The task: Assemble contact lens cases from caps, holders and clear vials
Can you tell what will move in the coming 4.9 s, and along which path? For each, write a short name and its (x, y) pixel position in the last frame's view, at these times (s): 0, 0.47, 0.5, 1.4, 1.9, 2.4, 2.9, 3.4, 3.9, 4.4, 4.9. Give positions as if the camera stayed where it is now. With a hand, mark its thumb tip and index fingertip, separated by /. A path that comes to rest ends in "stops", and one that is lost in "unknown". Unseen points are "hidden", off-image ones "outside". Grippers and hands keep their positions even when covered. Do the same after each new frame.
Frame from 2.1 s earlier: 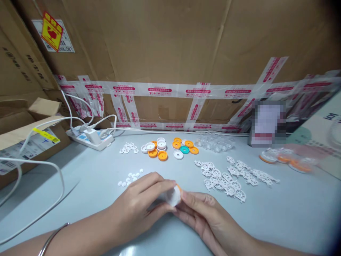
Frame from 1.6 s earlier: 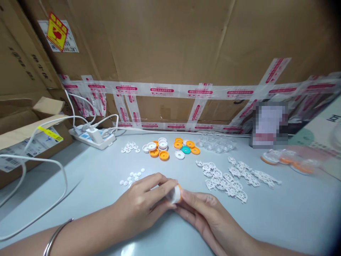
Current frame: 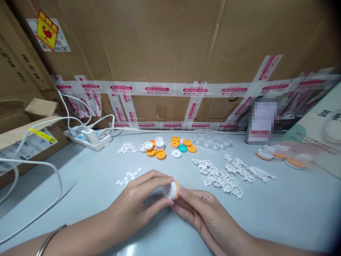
orange cap: (177, 191) (176, 187) (176, 187) (176, 187) (177, 187) (176, 188) (177, 180) (205, 173) hidden hidden (194, 231)
white inner cap ring: (171, 190) (170, 185) (170, 185) (169, 181) (171, 182) (171, 181) (173, 171) (206, 159) hidden hidden (185, 202)
left hand: (169, 200)/(177, 183) (168, 193)/(175, 177) (169, 193)/(175, 176) (169, 182)/(174, 177) (171, 185)/(174, 176) (171, 185)/(176, 177) (173, 174)/(181, 167) (204, 171)/(217, 153) unknown
right hand: (179, 190)/(167, 192) (181, 184)/(168, 181) (182, 184)/(169, 180) (182, 183)/(170, 177) (182, 182)/(170, 182) (181, 183)/(171, 185) (183, 172)/(173, 172) (216, 164)/(201, 155) unknown

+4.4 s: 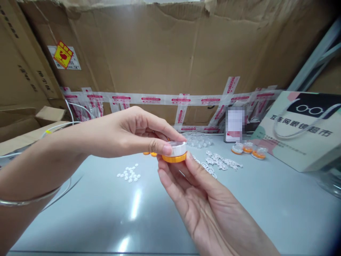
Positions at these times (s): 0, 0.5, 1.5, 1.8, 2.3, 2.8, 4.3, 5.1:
orange cap: (175, 158) (167, 169) (162, 176) stops
white inner cap ring: (176, 149) (164, 161) (162, 172) stops
white lens holder stem: hidden hidden hidden hidden hidden (205, 148) (151, 142) (160, 156)
left hand: (170, 145)/(180, 139) (162, 169)/(176, 158) (163, 180)/(169, 169) (161, 180)/(168, 171) (161, 181)/(170, 170) (157, 172)/(164, 164) (151, 149)/(153, 132) (161, 163)/(165, 146)
right hand: (187, 150)/(174, 147) (174, 159)/(165, 156) (164, 171)/(161, 178) (165, 171)/(172, 181) (216, 152)/(216, 153) (204, 151)/(207, 148) (182, 159)/(183, 156) (164, 146)/(166, 148)

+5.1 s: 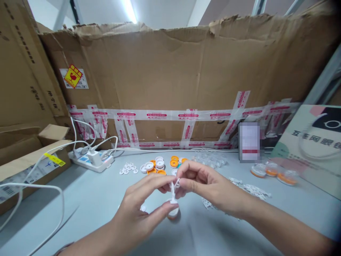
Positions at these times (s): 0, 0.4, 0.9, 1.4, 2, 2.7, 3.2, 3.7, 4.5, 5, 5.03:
white lens holder stem: (173, 193) (174, 191) (168, 175) (181, 161) (178, 164) (179, 162) (176, 162) (180, 166) (176, 161) (184, 173) (185, 173)
white lattice lens basket: (177, 183) (174, 180) (174, 175) (191, 152) (185, 161) (184, 153) (182, 157) (185, 161) (182, 163) (188, 170) (190, 170)
left hand: (174, 203)/(179, 180) (167, 198)/(179, 183) (165, 180)/(178, 163) (172, 173)/(194, 143) (168, 168)/(195, 145) (166, 163)/(192, 152) (168, 161)/(190, 143) (173, 164)/(194, 151) (176, 167)/(187, 146) (188, 183)/(187, 142) (189, 184)/(189, 145)
right hand: (178, 180)/(179, 183) (175, 177)/(168, 171) (176, 171)/(169, 164) (200, 150)/(186, 134) (194, 162)/(184, 135) (185, 163)/(181, 156) (192, 152)/(181, 139) (190, 153)/(182, 143) (183, 153)/(177, 149) (188, 159)/(183, 165) (189, 161)/(183, 166)

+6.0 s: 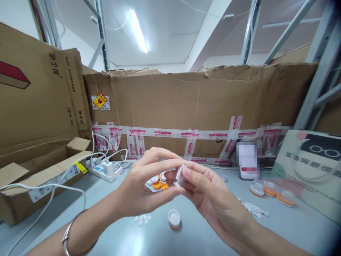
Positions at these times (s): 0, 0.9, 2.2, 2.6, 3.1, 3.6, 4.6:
white lens holder stem: (179, 176) (181, 173) (173, 166) (176, 170) (180, 174) (189, 191) (179, 168)
white lattice lens basket: (181, 175) (183, 173) (173, 163) (176, 166) (179, 171) (188, 189) (179, 166)
white lattice lens basket: hidden hidden hidden hidden (207, 198) (192, 185) (183, 162)
left hand: (180, 186)/(191, 163) (178, 176)/(178, 178) (172, 176)/(176, 157) (175, 181)/(180, 162) (178, 185)/(182, 166) (186, 199)/(198, 184) (177, 178)/(185, 162)
right hand: (184, 167)/(177, 172) (182, 178)/(184, 173) (201, 195)/(202, 193) (203, 198)/(203, 197) (211, 194)/(205, 195) (188, 179)/(189, 179) (183, 165)/(181, 158)

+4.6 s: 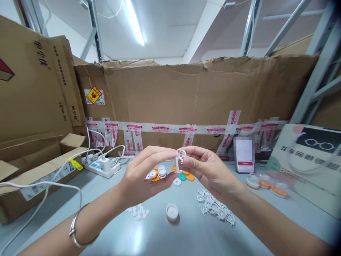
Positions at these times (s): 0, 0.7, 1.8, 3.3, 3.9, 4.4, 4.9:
white lens holder stem: (177, 163) (179, 165) (176, 165) (174, 163) (176, 165) (175, 162) (172, 167)
white lattice lens basket: (177, 161) (178, 164) (175, 163) (173, 164) (174, 164) (174, 161) (171, 166)
white lattice lens basket: (182, 156) (182, 161) (178, 163) (177, 161) (178, 163) (177, 160) (173, 166)
left hand: (175, 173)/(183, 156) (176, 172)/(186, 161) (175, 169)/(180, 158) (177, 168)/(180, 157) (182, 173)/(180, 158) (177, 169)/(179, 158) (173, 168)/(175, 166)
right hand: (181, 160)/(179, 153) (180, 170)/(178, 158) (182, 158)/(172, 155) (177, 164)/(170, 160) (179, 163)/(170, 160) (177, 160)/(172, 159) (172, 169)/(175, 165)

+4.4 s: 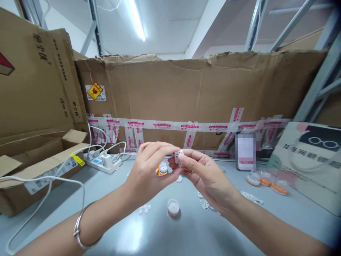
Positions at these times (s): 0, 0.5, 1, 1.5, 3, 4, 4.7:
orange cap: (173, 213) (173, 213) (173, 213) (175, 214) (177, 213) (174, 211) (172, 206)
white lens holder stem: (178, 158) (174, 164) (173, 184) (173, 201) (175, 202) (173, 200) (172, 194)
white lattice lens basket: (177, 157) (173, 162) (173, 183) (173, 199) (175, 200) (173, 198) (171, 192)
white lattice lens basket: (180, 156) (176, 162) (174, 184) (174, 200) (176, 201) (174, 200) (172, 194)
clear plastic vial: hidden hidden hidden hidden hidden (196, 158) (176, 183)
left hand: (180, 165)/(182, 154) (176, 164)/(177, 162) (175, 185)/(176, 183) (175, 201)/(176, 201) (175, 204)/(178, 203) (175, 218)/(176, 190) (179, 209)/(176, 202)
right hand: (181, 156)/(175, 155) (175, 165)/(177, 162) (175, 213)/(178, 190) (174, 215)/(173, 196) (174, 217)/(173, 199) (195, 160)/(196, 156) (178, 189)/(173, 180)

